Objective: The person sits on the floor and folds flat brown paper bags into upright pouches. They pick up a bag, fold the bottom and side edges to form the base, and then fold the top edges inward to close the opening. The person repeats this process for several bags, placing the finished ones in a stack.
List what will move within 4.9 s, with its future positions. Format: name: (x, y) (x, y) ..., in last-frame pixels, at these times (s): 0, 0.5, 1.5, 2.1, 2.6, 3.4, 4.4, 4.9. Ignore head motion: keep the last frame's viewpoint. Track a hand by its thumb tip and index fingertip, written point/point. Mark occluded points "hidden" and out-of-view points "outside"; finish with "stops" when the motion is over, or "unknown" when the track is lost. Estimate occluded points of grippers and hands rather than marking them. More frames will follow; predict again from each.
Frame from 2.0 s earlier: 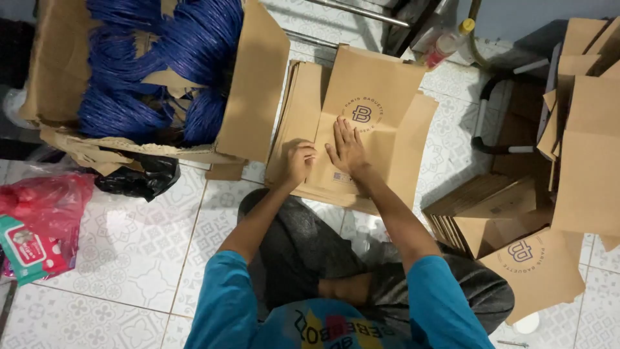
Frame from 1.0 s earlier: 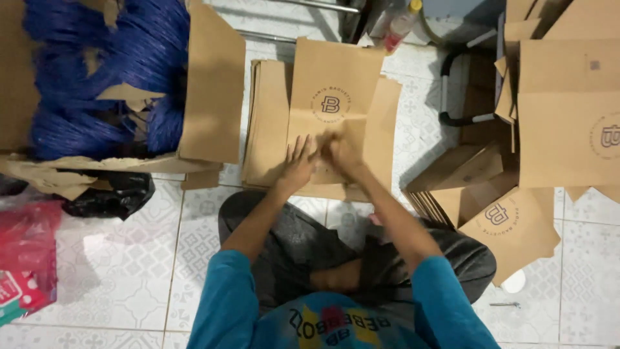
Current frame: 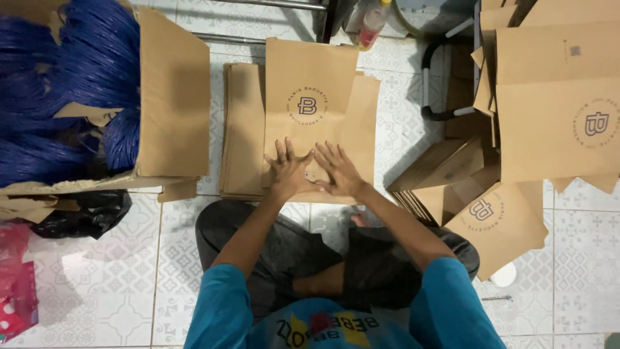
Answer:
brown paper bag with round logo: (307, 115) (313, 120) (311, 124) (313, 125) (311, 124) (338, 149) (334, 149) (329, 150)
left hand: (325, 187)/(312, 152) (318, 178)/(310, 151) (282, 172)/(273, 161) (283, 176)/(283, 170) (280, 174)/(279, 167) (304, 201)/(300, 178) (299, 198)/(296, 175) (295, 197)/(292, 177)
right hand: (315, 184)/(312, 152) (334, 184)/(341, 169) (352, 174)/(356, 169) (318, 185)/(322, 163) (325, 186)/(343, 166) (296, 142)/(304, 123) (324, 159)/(336, 135) (325, 103)/(344, 77)

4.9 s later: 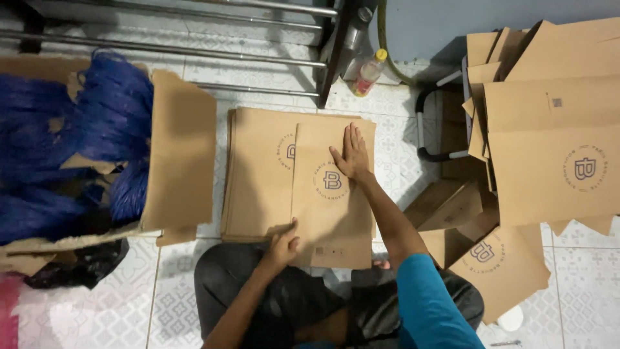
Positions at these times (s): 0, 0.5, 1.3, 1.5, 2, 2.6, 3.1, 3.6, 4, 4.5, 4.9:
brown paper bag with round logo: (332, 194) (334, 198) (460, 228) (434, 233) (367, 250) (361, 231) (399, 256) (393, 244) (397, 249) (389, 239) (394, 254)
left hand: (299, 241)/(296, 220) (316, 199)/(317, 186) (403, 303)/(393, 257) (405, 287)/(410, 251) (394, 269)/(398, 237) (380, 287)/(365, 271) (363, 294)/(360, 280) (371, 297)/(355, 273) (356, 263)/(357, 236) (349, 261)/(355, 245) (363, 324)/(360, 291)
right hand: (329, 150)/(346, 126) (347, 264)/(352, 266) (565, 245)/(548, 224) (538, 259)/(515, 215) (440, 298)/(411, 266) (410, 252)/(401, 233) (415, 291)/(392, 260) (400, 290)/(390, 261) (427, 309)/(455, 312) (414, 279)/(416, 237) (393, 324)/(410, 301)

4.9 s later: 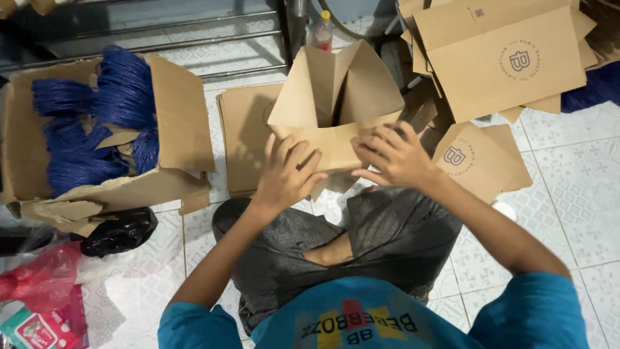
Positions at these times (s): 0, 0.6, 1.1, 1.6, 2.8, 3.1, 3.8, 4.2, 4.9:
brown paper bag with round logo: (335, 114) (333, 112) (337, 112) (340, 113) (325, 120) (319, 119) (318, 115) (340, 126) (344, 118)
left hand: (328, 175)/(319, 150) (322, 170)/(314, 156) (347, 166)/(346, 164) (333, 169)/(330, 164) (329, 153)/(324, 152) (327, 145)/(314, 147) (311, 162)/(306, 148) (293, 120)/(299, 116) (354, 158)/(352, 142)
right hand: (350, 171)/(358, 150) (353, 161)/(354, 155) (354, 166)/(353, 162) (361, 160)/(359, 156) (333, 156)/(331, 152) (340, 160)/(339, 155) (328, 178)/(319, 175) (381, 162)/(372, 132) (365, 152)/(356, 145)

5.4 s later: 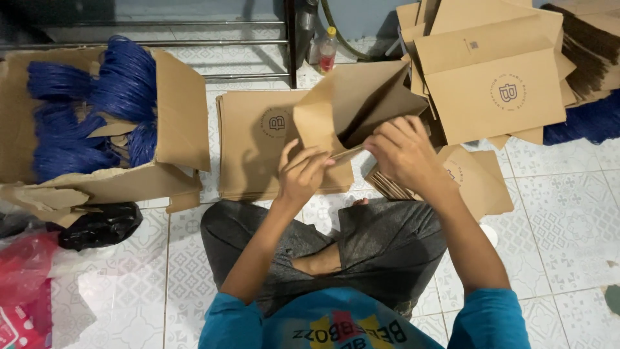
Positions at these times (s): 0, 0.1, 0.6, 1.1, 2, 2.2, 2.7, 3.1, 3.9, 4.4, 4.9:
brown paper bag with round logo: (354, 118) (356, 119) (351, 142) (337, 112) (321, 123) (318, 121) (320, 123) (318, 121) (319, 125) (313, 134) (321, 127)
left hand: (331, 158)/(329, 155) (328, 162)/(327, 160) (293, 124)/(299, 118) (347, 144)/(344, 118) (307, 146)/(301, 134) (299, 140)/(296, 124) (301, 134)/(297, 124) (312, 163)/(309, 146) (312, 167)/(305, 167) (297, 161)/(294, 144) (310, 159)/(317, 143)
right hand: (367, 143)/(369, 142) (364, 144)/(368, 144) (378, 172)/(383, 154) (342, 153)/(358, 134) (341, 154)/(329, 146) (348, 159)/(336, 144) (347, 137)/(343, 120) (339, 155)/(351, 146) (326, 165)/(325, 161) (364, 149)/(360, 147) (315, 159)/(317, 150)

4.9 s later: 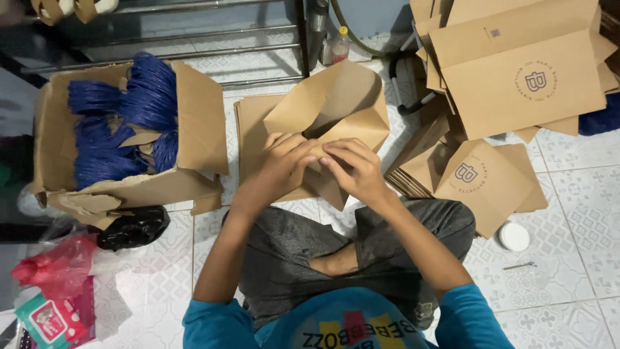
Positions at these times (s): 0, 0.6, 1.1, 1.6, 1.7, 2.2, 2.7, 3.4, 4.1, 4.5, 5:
brown paper bag with round logo: (327, 126) (324, 121) (321, 113) (347, 145) (333, 147) (332, 124) (324, 121) (338, 122) (361, 133) (375, 142) (352, 173)
left hand: (317, 159)/(324, 143) (315, 158)/(305, 159) (317, 150)/(319, 146) (293, 156)/(292, 151) (274, 149)/(281, 154) (330, 177)/(322, 162) (332, 169)/(334, 166) (330, 173)/(326, 165) (346, 177)/(346, 180) (361, 200)/(323, 144) (375, 201)/(380, 154)
right hand: (323, 159)/(324, 150) (323, 161)/(321, 159) (347, 167)/(343, 160) (342, 170)/(348, 153) (358, 174)/(365, 146) (358, 172)/(356, 160) (351, 167)/(352, 165) (345, 164)/(351, 169) (357, 180)/(363, 181) (403, 189)/(416, 189) (403, 179)/(414, 161)

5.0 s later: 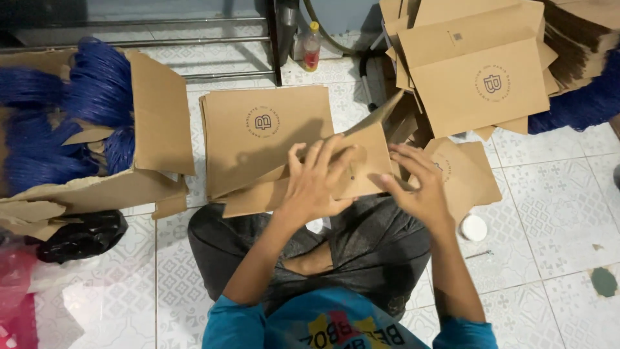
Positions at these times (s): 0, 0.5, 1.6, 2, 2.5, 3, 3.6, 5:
brown paper bag with round logo: (329, 170) (319, 174) (325, 189) (315, 181) (300, 136) (302, 169) (285, 174) (288, 177)
left hand: (351, 197)/(356, 150) (331, 199)/(340, 153) (336, 191)/(344, 164) (323, 174)/(329, 169) (329, 196)/(335, 155) (307, 203)/(315, 157) (307, 194)/(328, 156) (325, 192)/(324, 144)
right hand: (379, 175)/(389, 157) (363, 177)/(362, 172) (351, 184)/(353, 176) (348, 180)/(346, 181) (377, 119)/(372, 115) (375, 122)/(368, 121) (345, 153)/(349, 149) (346, 168)/(347, 163)

